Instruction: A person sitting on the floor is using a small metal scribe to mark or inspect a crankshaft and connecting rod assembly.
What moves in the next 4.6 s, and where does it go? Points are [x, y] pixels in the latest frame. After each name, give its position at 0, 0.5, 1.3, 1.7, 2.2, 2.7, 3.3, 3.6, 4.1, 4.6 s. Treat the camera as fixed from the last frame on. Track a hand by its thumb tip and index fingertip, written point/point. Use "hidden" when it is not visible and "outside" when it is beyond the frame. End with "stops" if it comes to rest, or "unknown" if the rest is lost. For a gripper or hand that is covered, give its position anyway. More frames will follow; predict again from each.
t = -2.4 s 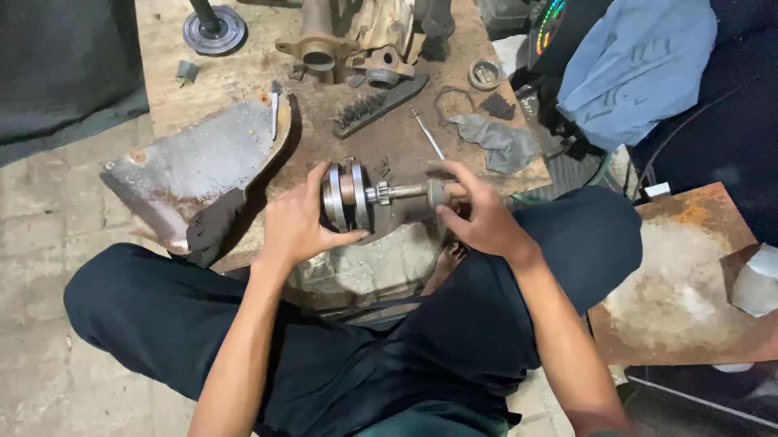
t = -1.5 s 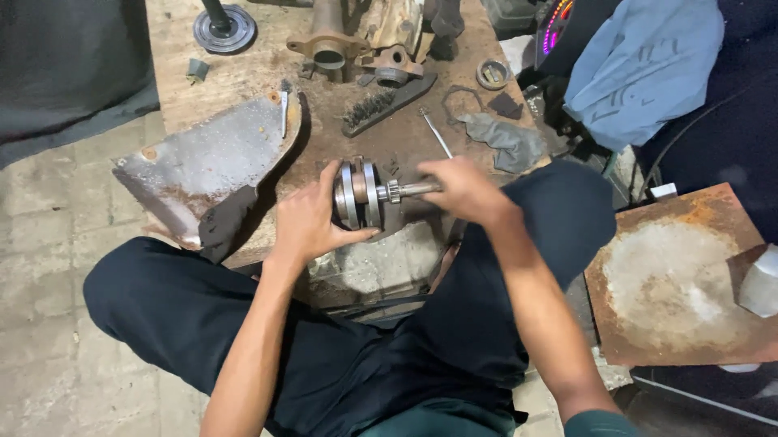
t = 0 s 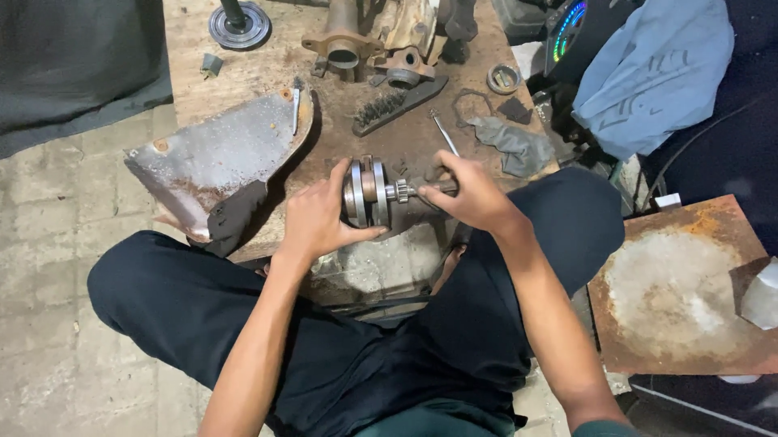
right hand: [430, 190]/[433, 179] [427, 192]/[429, 188] [432, 186]/[432, 186] [426, 189]/[426, 170] [431, 192]/[421, 166] [419, 186]/[444, 191] [446, 194]/[435, 192] [432, 198]/[433, 196] [427, 196]/[432, 189] [428, 194]/[422, 191]

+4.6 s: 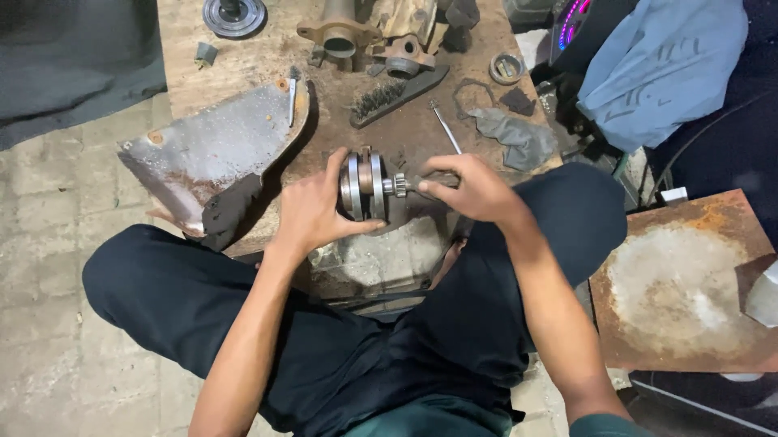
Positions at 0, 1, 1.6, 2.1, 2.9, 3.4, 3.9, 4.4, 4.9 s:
small strip of sandpaper: [435, 178] [434, 176] [480, 143] [447, 167] [439, 166] [426, 164] [436, 162] [424, 161] [428, 164]
right hand: [426, 185]/[420, 182] [431, 177]/[419, 176] [474, 147]/[472, 139] [448, 179]/[440, 168] [444, 176]/[426, 166] [425, 178]/[420, 169] [437, 179]/[431, 172] [420, 172]/[435, 170] [431, 178]/[416, 159]

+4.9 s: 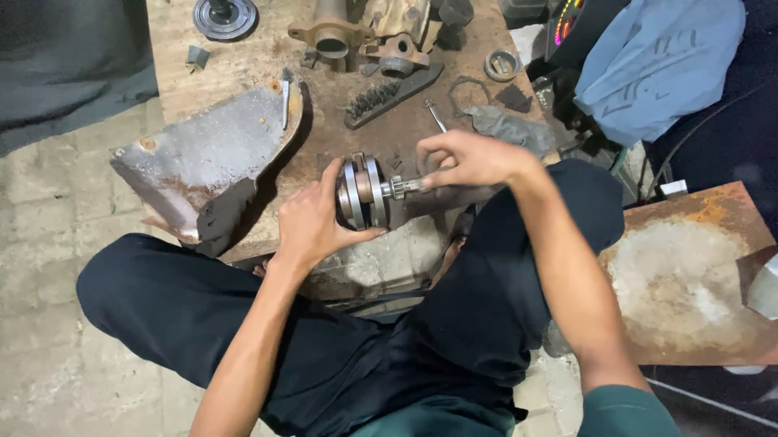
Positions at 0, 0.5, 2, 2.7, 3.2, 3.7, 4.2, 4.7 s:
right hand: [429, 181]/[413, 163] [413, 177]/[408, 170] [426, 183]/[417, 182] [430, 185]/[427, 183] [417, 176]/[414, 181] [431, 180]/[419, 179] [414, 185]/[408, 182] [418, 185]/[410, 183]

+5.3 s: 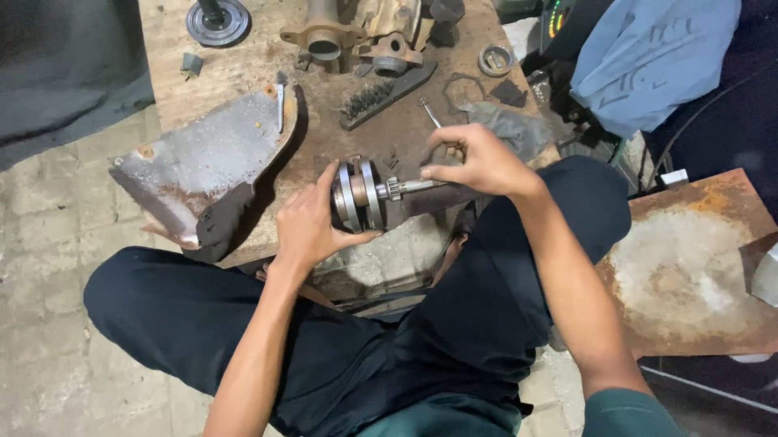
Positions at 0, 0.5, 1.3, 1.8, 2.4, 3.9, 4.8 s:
small strip of sandpaper: [429, 160] [425, 160] [411, 173] [413, 172] [409, 165] [414, 172] [414, 178]
right hand: [428, 167]/[424, 159] [430, 165]/[428, 152] [410, 179]/[401, 164] [414, 182]/[405, 169] [415, 185]/[403, 160] [410, 182]/[406, 168] [416, 184]/[412, 175]

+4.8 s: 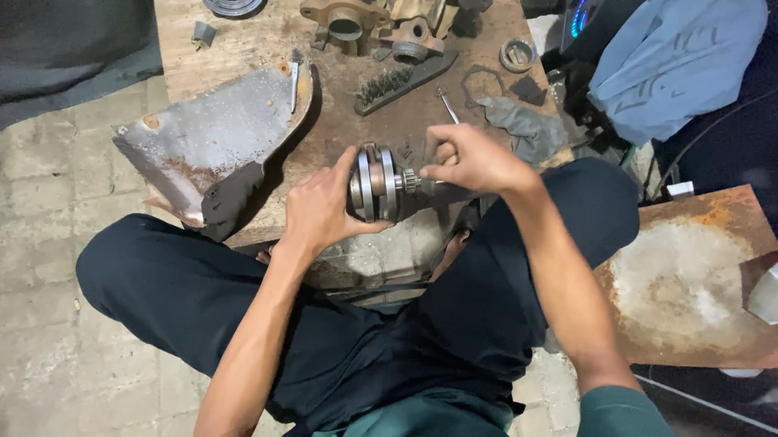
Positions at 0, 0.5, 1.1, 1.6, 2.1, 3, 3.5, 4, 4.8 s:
small strip of sandpaper: [429, 169] [432, 166] [425, 180] [432, 175] [432, 173] [436, 171] stops
right hand: [430, 176]/[427, 166] [435, 178]/[422, 161] [427, 180]/[429, 172] [433, 184]/[427, 171] [431, 181]/[421, 160] [434, 185]/[425, 165] [446, 186]/[430, 162] [451, 182]/[436, 158] [426, 174]/[440, 162]

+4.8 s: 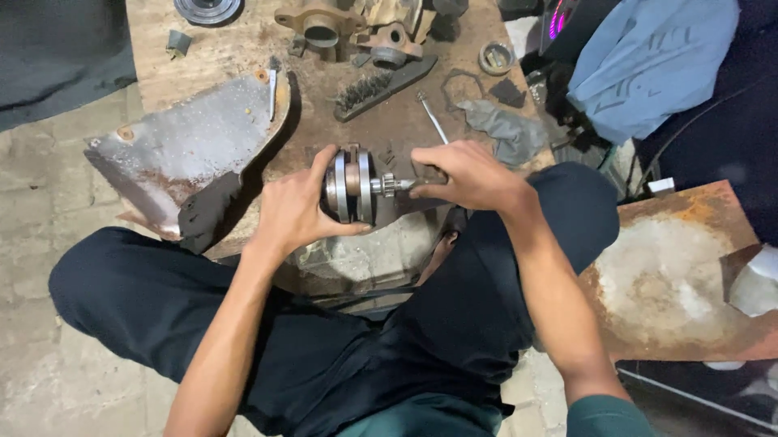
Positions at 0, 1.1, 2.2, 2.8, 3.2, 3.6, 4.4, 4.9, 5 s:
small strip of sandpaper: [424, 174] [423, 162] [449, 172] [411, 174] [417, 175] [418, 179] [409, 188] [417, 186] [405, 187]
left hand: [363, 229]/[330, 152] [371, 230]/[340, 152] [364, 230]/[326, 161] [360, 220]/[328, 154] [359, 223]/[334, 156] [355, 226]/[337, 156] stops
right hand: [410, 179]/[424, 167] [412, 172]/[433, 178] [442, 177]/[432, 169] [410, 176]/[426, 175] [414, 179]/[437, 178] [412, 188]/[436, 186] [412, 197]/[407, 184] [411, 198]/[436, 203] [401, 191]/[427, 198]

